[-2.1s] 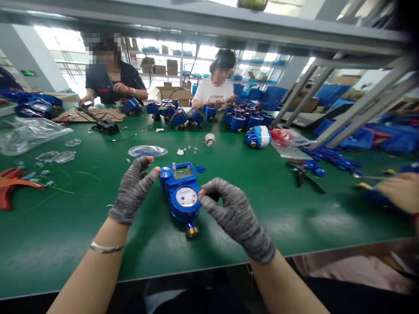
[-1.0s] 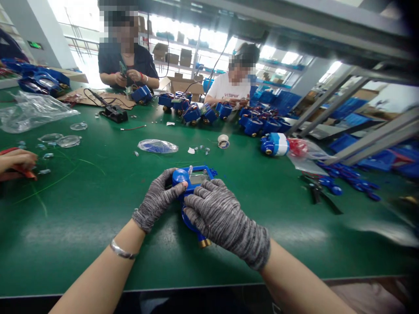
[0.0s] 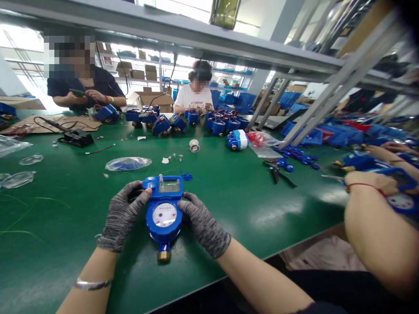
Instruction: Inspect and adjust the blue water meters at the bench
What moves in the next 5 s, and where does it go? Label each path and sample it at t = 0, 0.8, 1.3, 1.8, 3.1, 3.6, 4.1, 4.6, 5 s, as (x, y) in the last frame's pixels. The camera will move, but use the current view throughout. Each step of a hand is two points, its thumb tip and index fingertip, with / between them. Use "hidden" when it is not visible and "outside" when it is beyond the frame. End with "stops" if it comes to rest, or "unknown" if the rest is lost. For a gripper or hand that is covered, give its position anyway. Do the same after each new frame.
blue water meter with brass fittings: (164, 208) (158, 207) (159, 208) (158, 210) (158, 208) (153, 217) (153, 215) (161, 217) (169, 222)
left hand: (151, 191)/(145, 185) (150, 200)/(149, 184) (150, 202)/(149, 185) (150, 202)/(149, 184) (148, 199)/(146, 188) (141, 200)/(142, 194) (141, 199)/(141, 196) (142, 208)/(138, 201) (153, 201)/(153, 193)
right hand: (177, 202)/(176, 194) (178, 172)/(179, 173) (195, 204)/(194, 204) (195, 201)/(193, 201) (179, 204)/(177, 203) (194, 170)/(192, 170) (194, 171)/(194, 171) (203, 187)/(203, 188) (204, 188)/(203, 188)

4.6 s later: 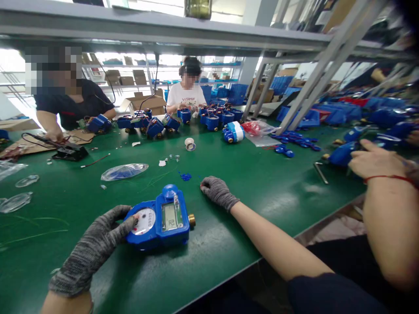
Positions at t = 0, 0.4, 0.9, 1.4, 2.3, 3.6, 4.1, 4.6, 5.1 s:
blue water meter with brass fittings: (159, 223) (168, 228) (172, 220) (171, 222) (170, 223) hidden (5, 258) stops
blue water meter with brass fittings: (347, 155) (347, 155) (347, 155) (347, 155) (347, 155) (232, 169) (170, 229) (141, 201) (135, 211)
left hand: (138, 217)/(135, 209) (149, 208)/(150, 199) (152, 199)/(152, 194) stops
right hand: (203, 186)/(203, 187) (203, 186)/(203, 187) (205, 213)/(202, 210) (203, 216)/(202, 214) (198, 215)/(193, 209) (230, 165)/(222, 159) (192, 193)/(189, 185) (179, 171)/(180, 171) (179, 169)/(180, 170)

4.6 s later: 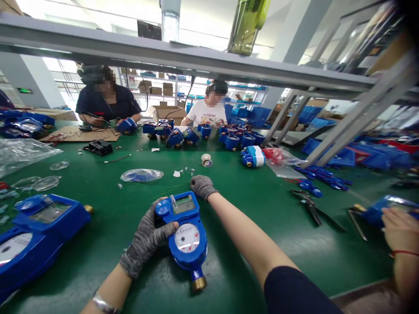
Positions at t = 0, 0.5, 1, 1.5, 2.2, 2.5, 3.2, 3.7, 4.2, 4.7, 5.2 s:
blue water meter with brass fittings: (184, 229) (179, 237) (159, 242) (156, 260) (186, 236) (191, 242) (192, 246) (194, 253) (186, 253) (182, 253) (158, 260)
left hand: (177, 222)/(166, 198) (173, 221)/(164, 197) (168, 217)/(165, 199) (168, 214)/(166, 199) stops
right hand: (192, 185)/(192, 185) (193, 184)/(193, 184) (196, 186)/(196, 187) (197, 221)/(196, 221) (202, 228)/(196, 223) (205, 186)/(204, 186) (202, 190)/(202, 189) (202, 188)/(202, 188) (203, 191)/(201, 189) (206, 190)/(203, 189) (197, 189)/(196, 189)

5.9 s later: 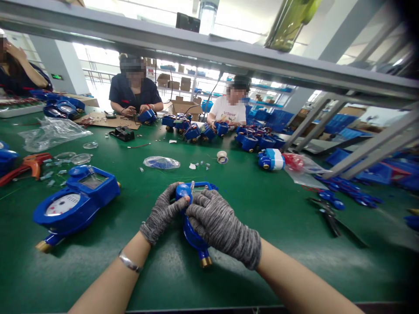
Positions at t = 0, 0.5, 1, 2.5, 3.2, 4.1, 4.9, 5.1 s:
blue water meter with brass fittings: (195, 216) (197, 215) (189, 216) (190, 217) (191, 217) (194, 218) (194, 205) (195, 205)
left hand: (189, 197)/(186, 185) (188, 195)/(185, 184) (181, 192)/(183, 182) (191, 205)/(191, 187) (190, 206)/(191, 188) (192, 229)/(182, 192) (186, 195)/(182, 185) (184, 192)/(183, 184)
right hand: (189, 218)/(185, 214) (199, 206)/(194, 202) (220, 189)/(219, 189) (214, 207)/(213, 207) (212, 204)/(208, 203) (214, 210)/(206, 206) (222, 222)/(218, 210) (226, 194)/(222, 188)

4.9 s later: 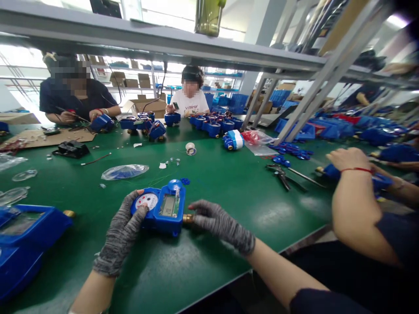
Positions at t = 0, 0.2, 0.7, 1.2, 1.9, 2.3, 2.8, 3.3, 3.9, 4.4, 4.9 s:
blue water meter with brass fittings: (160, 208) (160, 208) (161, 211) (161, 212) (160, 211) (160, 212) (160, 213) (160, 213) (165, 221) (5, 239) outside
blue water meter with brass fittings: (357, 179) (357, 179) (357, 179) (357, 179) (357, 179) (357, 179) (357, 179) (357, 179) (357, 179) (357, 179) (225, 184)
left hand: (147, 201)/(144, 191) (144, 199)/(144, 190) (142, 196)/(142, 188) (142, 197)/(142, 187) (142, 197)/(142, 187) (141, 198)/(140, 188) (141, 198)/(141, 188) (142, 198)/(142, 188) (155, 249)/(142, 208) (17, 243)/outside outside
right hand: (192, 215)/(189, 203) (197, 184)/(193, 180) (194, 183)/(194, 184) (195, 186)/(194, 185) (187, 203)/(185, 201) (188, 207)/(186, 205) (185, 205)/(181, 203) (182, 208)/(178, 203) unknown

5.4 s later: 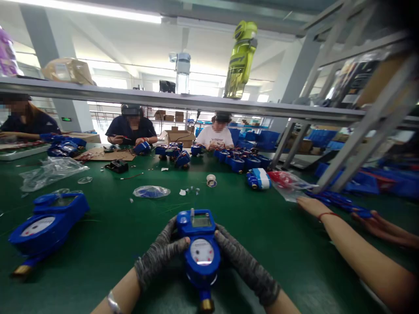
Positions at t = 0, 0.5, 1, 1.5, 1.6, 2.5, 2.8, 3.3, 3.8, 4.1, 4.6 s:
blue water meter with brass fittings: (200, 244) (183, 235) (185, 238) (186, 239) (187, 240) (184, 243) (185, 242) (193, 237) (188, 236) (185, 238) (178, 239)
left hand: (189, 238)/(183, 217) (183, 231)/(177, 215) (181, 233)/(179, 216) (182, 235)/(179, 217) (182, 235)/(179, 217) (180, 237)/(179, 216) (181, 236)/(179, 217) (181, 237)/(179, 218) (180, 236)/(176, 218) (180, 236)/(177, 217) (172, 225)/(176, 217)
right hand: (218, 231)/(212, 223) (208, 218)/(209, 217) (208, 217)/(209, 218) (211, 222)/(211, 225) (211, 222)/(210, 224) (206, 244)/(204, 246) (203, 261)/(202, 251) (215, 218)/(212, 214) (209, 213)/(210, 214) (214, 218)/(214, 220) (205, 216)/(206, 217)

